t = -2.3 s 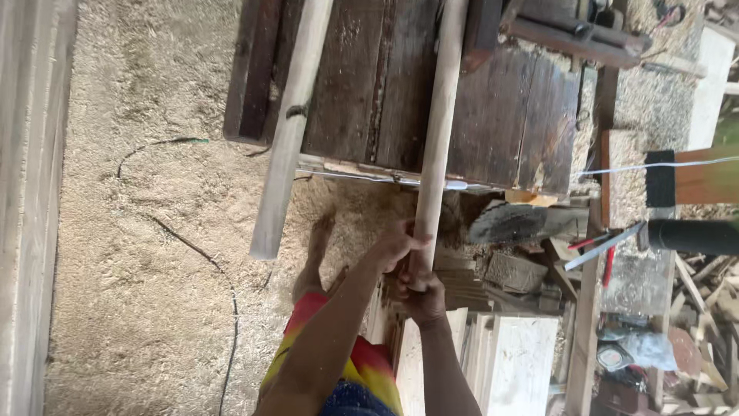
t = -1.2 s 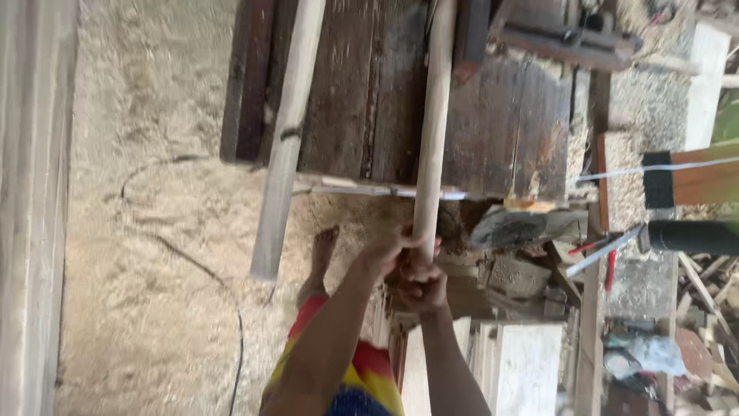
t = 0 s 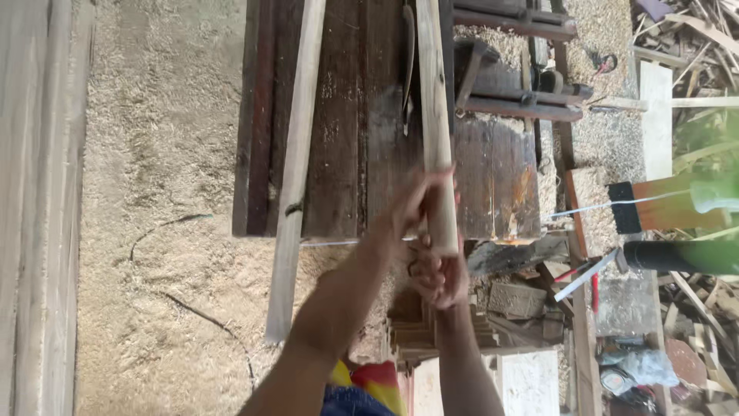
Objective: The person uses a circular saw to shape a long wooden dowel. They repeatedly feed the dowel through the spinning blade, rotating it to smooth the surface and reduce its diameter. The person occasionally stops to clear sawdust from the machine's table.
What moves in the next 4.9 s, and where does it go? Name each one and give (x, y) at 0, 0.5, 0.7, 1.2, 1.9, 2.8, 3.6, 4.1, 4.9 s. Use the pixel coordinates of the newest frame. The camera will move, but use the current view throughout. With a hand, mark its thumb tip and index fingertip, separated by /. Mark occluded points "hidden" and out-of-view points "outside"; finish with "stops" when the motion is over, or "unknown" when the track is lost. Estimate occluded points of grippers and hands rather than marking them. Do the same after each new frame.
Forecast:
long pale wooden dowel: (436, 133) (310, 194) (282, 180) (282, 192) (288, 298) stops
wooden dowel with dark knot: (296, 168) (317, 152) (322, 148) (362, 177) (397, 303) (417, 321) (424, 333) (419, 350) (417, 351)
left hand: (455, 169)/(449, 162) (328, 298)/(307, 260) (287, 293)/(270, 258) (299, 290)/(272, 266) (423, 413)/(393, 373) outside outside stops
right hand: (457, 230)/(429, 241) (313, 339)/(309, 339) (287, 317)/(285, 318) (360, 336)/(371, 320) outside outside outside outside outside

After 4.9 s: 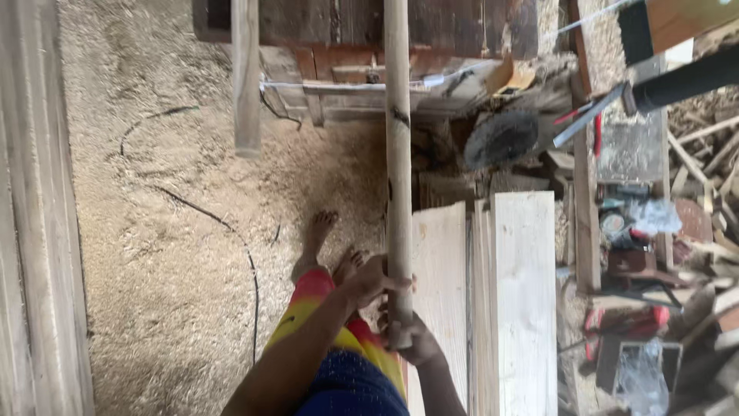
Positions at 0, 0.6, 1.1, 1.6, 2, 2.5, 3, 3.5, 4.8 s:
wooden dowel with dark knot: (398, 171) (404, 146) (402, 146) (406, 146) (399, 131) (402, 132) (403, 132) (400, 116) (397, 109)
left hand: (413, 285)/(414, 271) (417, 265)/(393, 245) (397, 259)/(415, 244) (415, 243)/(399, 226) (417, 244)/(403, 233) (405, 246)/(413, 230) (402, 221)/(408, 231) (419, 221)/(393, 216) (419, 226)/(392, 216)
right hand: (401, 326)/(386, 316) (386, 312)/(409, 299) (411, 296)/(388, 299) (413, 298)/(401, 286) (397, 281)/(403, 273) (410, 271)/(387, 270) (399, 277)/(392, 271) (389, 292)/(397, 281) (390, 277)/(395, 270)

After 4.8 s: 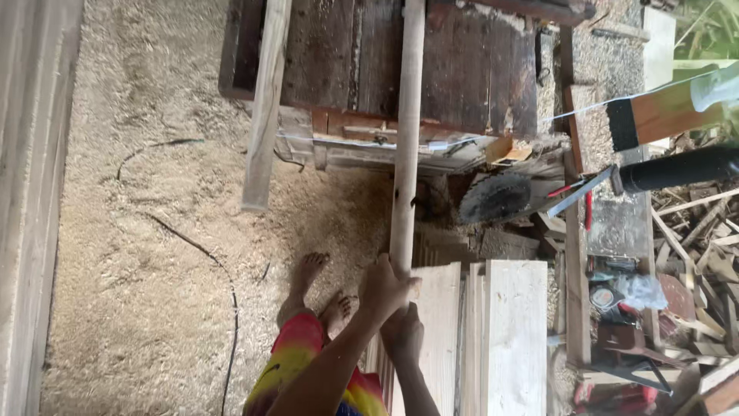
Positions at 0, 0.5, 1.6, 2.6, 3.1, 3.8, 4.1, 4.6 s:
wooden dowel with dark knot: (406, 162) (408, 159) (411, 151) (409, 140) (404, 140) (406, 144) (407, 132) (405, 127)
left hand: (421, 279)/(394, 265) (407, 253)/(404, 246) (410, 268)/(413, 261) (420, 241)/(395, 232) (410, 239)/(397, 229) (414, 234)/(405, 227) (424, 237)/(395, 221) (418, 218)/(407, 214)
right hand: (388, 326)/(392, 318) (395, 300)/(388, 288) (412, 299)/(389, 292) (404, 277)/(397, 273) (409, 271)/(408, 269) (411, 262)/(394, 262) (389, 268)/(397, 268) (412, 242)/(394, 245)

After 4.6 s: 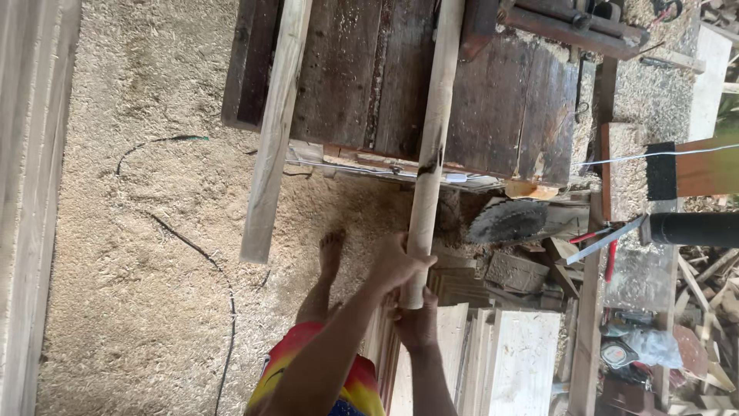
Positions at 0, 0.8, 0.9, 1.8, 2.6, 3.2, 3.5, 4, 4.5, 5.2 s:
wooden dowel with dark knot: (432, 155) (434, 144) (431, 146) (439, 139) (434, 116) (441, 101) (439, 96) (442, 91) (446, 84) (468, 44)
left hand: (433, 260)/(421, 249) (430, 257)/(410, 242) (433, 254)/(409, 244) (420, 226)/(422, 223) (427, 211)/(423, 204) (430, 211)/(432, 212) (444, 205)/(421, 205) (447, 211)/(403, 188) (436, 210)/(419, 201) (448, 130)/(468, 134)
right hand: (423, 289)/(403, 283) (412, 290)/(408, 282) (406, 305)/(405, 301) (421, 267)/(410, 260) (420, 250)/(403, 245) (422, 246)/(412, 231) (414, 257)/(422, 241) (415, 233)/(418, 226) (430, 242)/(412, 237) (444, 218)/(440, 218)

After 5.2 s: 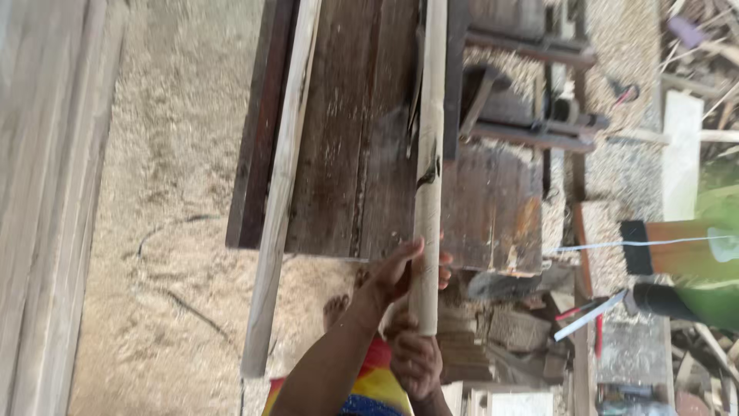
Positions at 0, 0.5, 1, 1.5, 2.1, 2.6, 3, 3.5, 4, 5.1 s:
wooden dowel with dark knot: (431, 168) (363, 193) (339, 280) (312, 351) (387, 383) (393, 371) (391, 377) (389, 380) stops
left hand: (417, 243)/(439, 238) (315, 337)/(315, 331) outside (280, 370)/(310, 343) outside outside outside outside outside outside
right hand: (421, 317)/(415, 323) (392, 211)/(351, 223) (314, 308)/(297, 318) outside/(390, 406) outside outside outside outside outside outside

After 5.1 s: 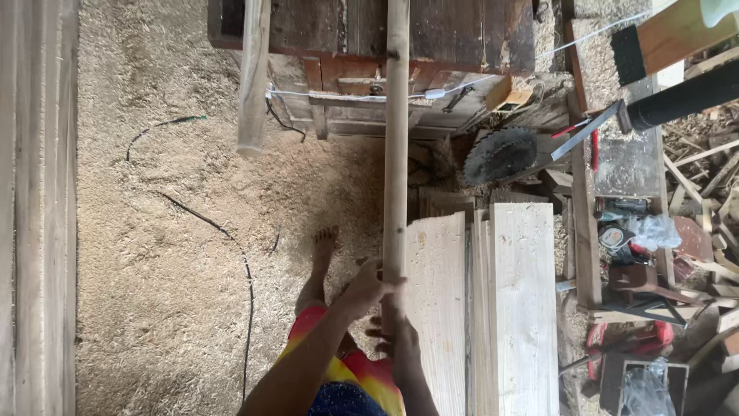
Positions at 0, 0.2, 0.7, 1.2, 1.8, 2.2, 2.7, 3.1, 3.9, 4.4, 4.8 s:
wooden dowel with dark knot: (396, 171) (397, 163) (401, 158) (398, 155) (395, 152) (399, 143) (399, 150) (402, 143) (400, 121) (403, 127) (401, 119)
left hand: (411, 282)/(405, 271) (404, 274)/(392, 261) (401, 260)/(405, 254) (403, 259)/(408, 249) (409, 252)/(396, 241) (403, 232)/(408, 221) (401, 238)/(407, 229) (408, 237)/(404, 233) (409, 221)/(407, 209) (407, 203)/(416, 201) (418, 210)/(394, 202)
right hand: (392, 314)/(392, 307) (386, 315)/(391, 302) (390, 310)/(383, 296) (394, 302)/(386, 287) (381, 288)/(387, 280) (399, 288)/(391, 275) (398, 300)/(389, 285) (388, 281)/(385, 266) (394, 260)/(392, 251) (397, 250)/(391, 242) (390, 255)/(396, 248)

